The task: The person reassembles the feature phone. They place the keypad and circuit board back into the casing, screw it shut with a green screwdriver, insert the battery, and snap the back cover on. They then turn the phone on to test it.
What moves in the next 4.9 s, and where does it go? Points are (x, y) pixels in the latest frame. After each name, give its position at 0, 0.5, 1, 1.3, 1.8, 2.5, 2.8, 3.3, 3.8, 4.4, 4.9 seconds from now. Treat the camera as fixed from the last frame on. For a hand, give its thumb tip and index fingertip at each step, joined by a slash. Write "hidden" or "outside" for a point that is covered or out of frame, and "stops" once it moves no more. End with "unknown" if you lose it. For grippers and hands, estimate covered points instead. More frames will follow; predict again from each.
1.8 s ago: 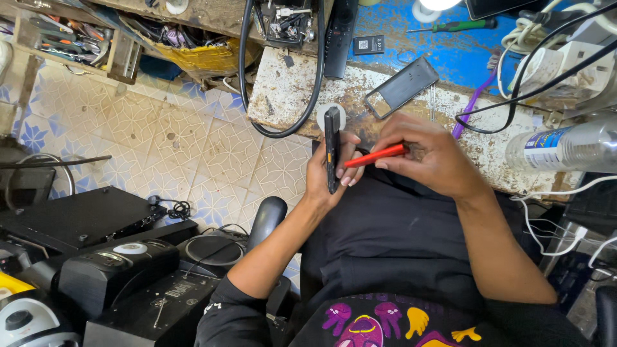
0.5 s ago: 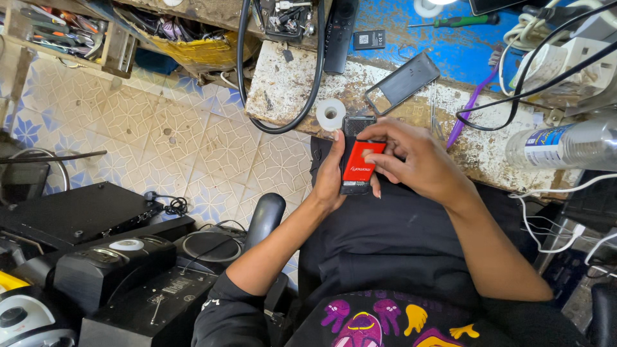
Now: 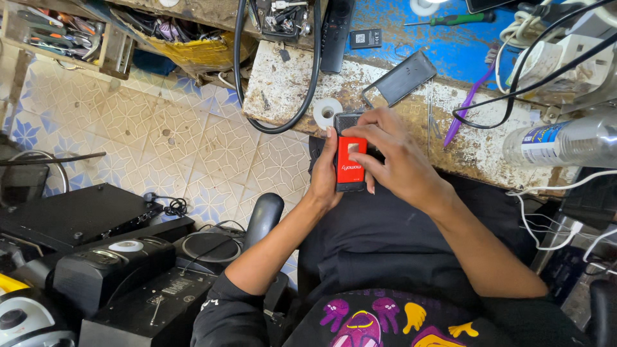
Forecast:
black feature phone: (351, 152) (333, 144) (347, 150) (350, 149) (349, 140) (357, 144) stops
red phone battery: (352, 159) (334, 151) (348, 156) (352, 158) (351, 146) (358, 151) stops
dark grey phone back cover: (399, 82) (399, 82) (399, 82) (399, 82) (399, 82) (399, 82) (389, 87) stops
green screwdriver: (451, 19) (451, 19) (451, 19) (451, 19) (451, 19) (451, 19) (451, 19) (451, 19) (459, 28) (451, 40) (442, 109)
left hand: (333, 139)/(368, 145) (330, 130)/(359, 111) (335, 132)/(372, 124) (332, 139)/(376, 150) (337, 140)/(368, 128) (339, 136)/(388, 145) (339, 134)/(386, 144) (336, 133)/(377, 135) (338, 133)/(379, 137) (351, 140)/(389, 149) (347, 137)/(380, 142)
right hand: (353, 156)/(345, 138) (336, 177)/(330, 154) (358, 156)/(347, 151) (372, 143)/(365, 134) (399, 119)/(397, 105) (430, 92)/(420, 68) (413, 107)/(417, 96) (435, 74)/(436, 52) (457, 46)/(458, 30) (449, 52)/(449, 45) (445, 120)/(451, 115)

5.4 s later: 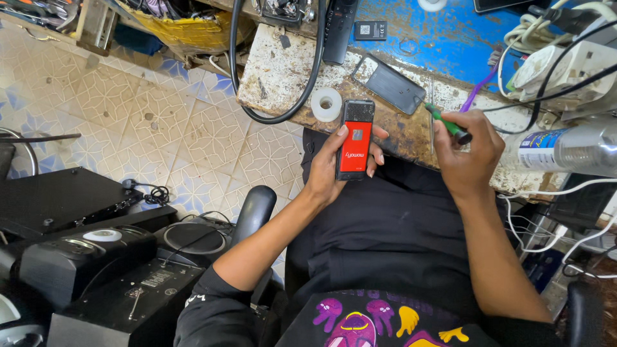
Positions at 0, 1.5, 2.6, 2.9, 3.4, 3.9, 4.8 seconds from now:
black feature phone: (355, 141) (346, 153) (347, 153) (348, 153) (348, 152) (339, 153) (326, 150)
red phone battery: (356, 147) (348, 158) (349, 157) (349, 157) (349, 159) (342, 160) (329, 156)
green screwdriver: (442, 119) (389, 202) (389, 207) (386, 219) (381, 219) (381, 207) (373, 205)
left hand: (347, 132)/(383, 139) (332, 136)/(375, 124) (335, 136)/(372, 125) (339, 139)/(369, 128) (341, 139)/(363, 130) (335, 145)/(350, 142) (320, 142)/(334, 118)
right hand: (441, 126)/(446, 124) (403, 209)/(405, 206) (401, 212)/(401, 211) (391, 230)/(394, 227) (384, 226)/(385, 220) (393, 222)/(399, 203) (394, 220)/(399, 207)

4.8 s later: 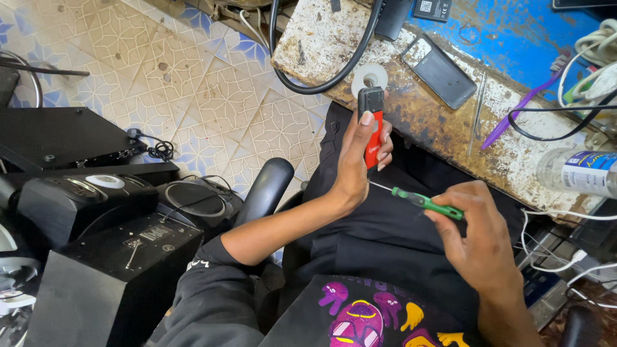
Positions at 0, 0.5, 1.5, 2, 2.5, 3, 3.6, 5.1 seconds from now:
green screwdriver: (415, 199) (429, 200) (445, 180) (442, 179) (460, 191) (515, 132) (516, 126) (446, 204)
left hand: (370, 121)/(386, 97) (368, 121)/(400, 102) (385, 125)/(367, 94) (380, 123)/(372, 99) (367, 116)/(411, 98) (371, 109)/(420, 92) (368, 108)/(416, 93) (359, 105)/(414, 95)
right hand: (432, 217)/(441, 205) (445, 208)/(450, 205) (468, 178)/(467, 181) (468, 176)/(463, 180) (488, 194)/(492, 194) (527, 150)/(524, 142) (528, 146)/(523, 135) (469, 227)/(470, 217)

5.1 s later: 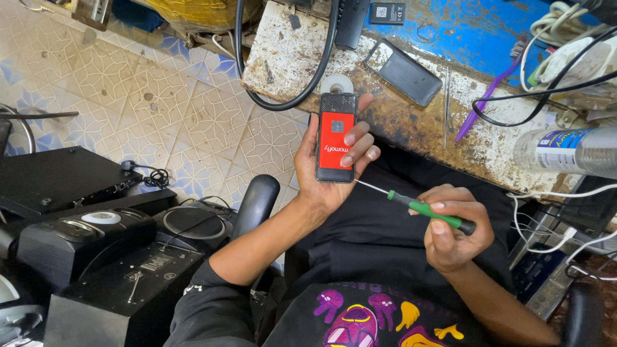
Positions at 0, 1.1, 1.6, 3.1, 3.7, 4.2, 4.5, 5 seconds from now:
black feature phone: (336, 138) (353, 151) (351, 149) (338, 144) (342, 144) (342, 147) stops
red phone battery: (336, 141) (356, 155) (354, 152) (339, 149) (343, 150) (344, 152) stops
green screwdriver: (415, 204) (431, 177) (430, 178) (409, 211) (405, 201) (403, 201) (403, 199) (404, 195)
left hand: (319, 120)/(371, 103) (378, 146)/(382, 123) (377, 145)/(378, 120) (319, 117)/(376, 101) (327, 119)/(375, 105) (331, 121)/(377, 110) (332, 121)/(378, 111) (336, 123)/(381, 115)
right hand: (438, 225)/(439, 214) (449, 199)/(451, 187) (447, 201)/(448, 189) (428, 221)/(419, 215) (415, 211)/(418, 200) (410, 218)/(417, 206) (406, 221)/(418, 199) (410, 214)/(420, 198)

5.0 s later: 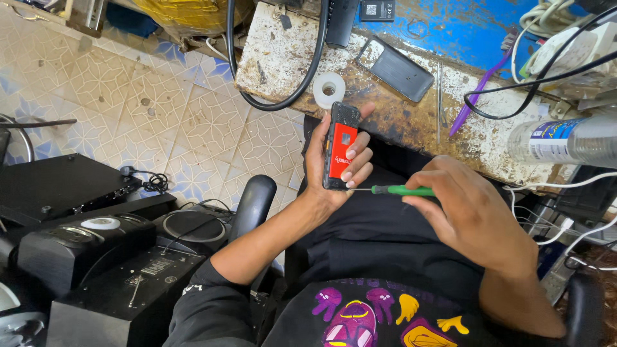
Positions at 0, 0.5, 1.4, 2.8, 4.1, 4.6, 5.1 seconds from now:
black feature phone: (340, 146) (341, 145) (345, 150) (342, 143) (352, 145) stops
red phone battery: (342, 151) (343, 151) (347, 155) (343, 148) (354, 150) (358, 152) (357, 154)
green screwdriver: (399, 190) (400, 190) (404, 191) (403, 188) (451, 107) (405, 169) (393, 172)
right hand: (406, 208)/(416, 192) (401, 206)/(418, 191) (403, 205)/(426, 198) (406, 204)/(409, 189) (455, 121)/(455, 109) (425, 184)/(419, 173) (415, 187)/(404, 177)

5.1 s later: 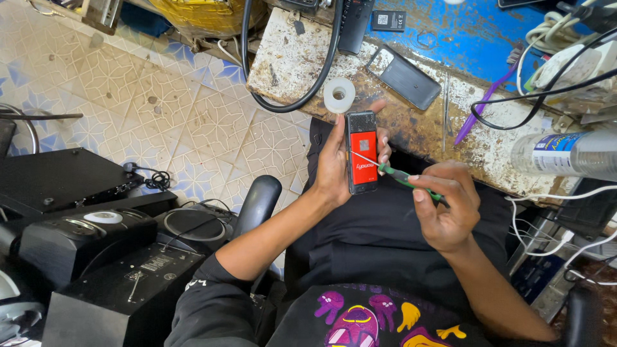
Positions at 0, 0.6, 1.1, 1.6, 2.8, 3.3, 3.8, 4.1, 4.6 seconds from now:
green screwdriver: (401, 176) (399, 174) (398, 173) (402, 174) (414, 168) stops
left hand: (340, 122)/(385, 107) (341, 124)/(383, 109) (345, 125)/(382, 111) (350, 127)/(384, 116) (358, 129)/(390, 116) (360, 128)/(391, 119) stops
right hand: (422, 192)/(411, 182) (415, 190)/(408, 179) (418, 186)/(408, 178) (423, 186)/(412, 178) (425, 179)/(436, 172) (425, 177)/(441, 182) (422, 185)/(432, 167) (418, 186)/(431, 170) (420, 175)/(432, 175)

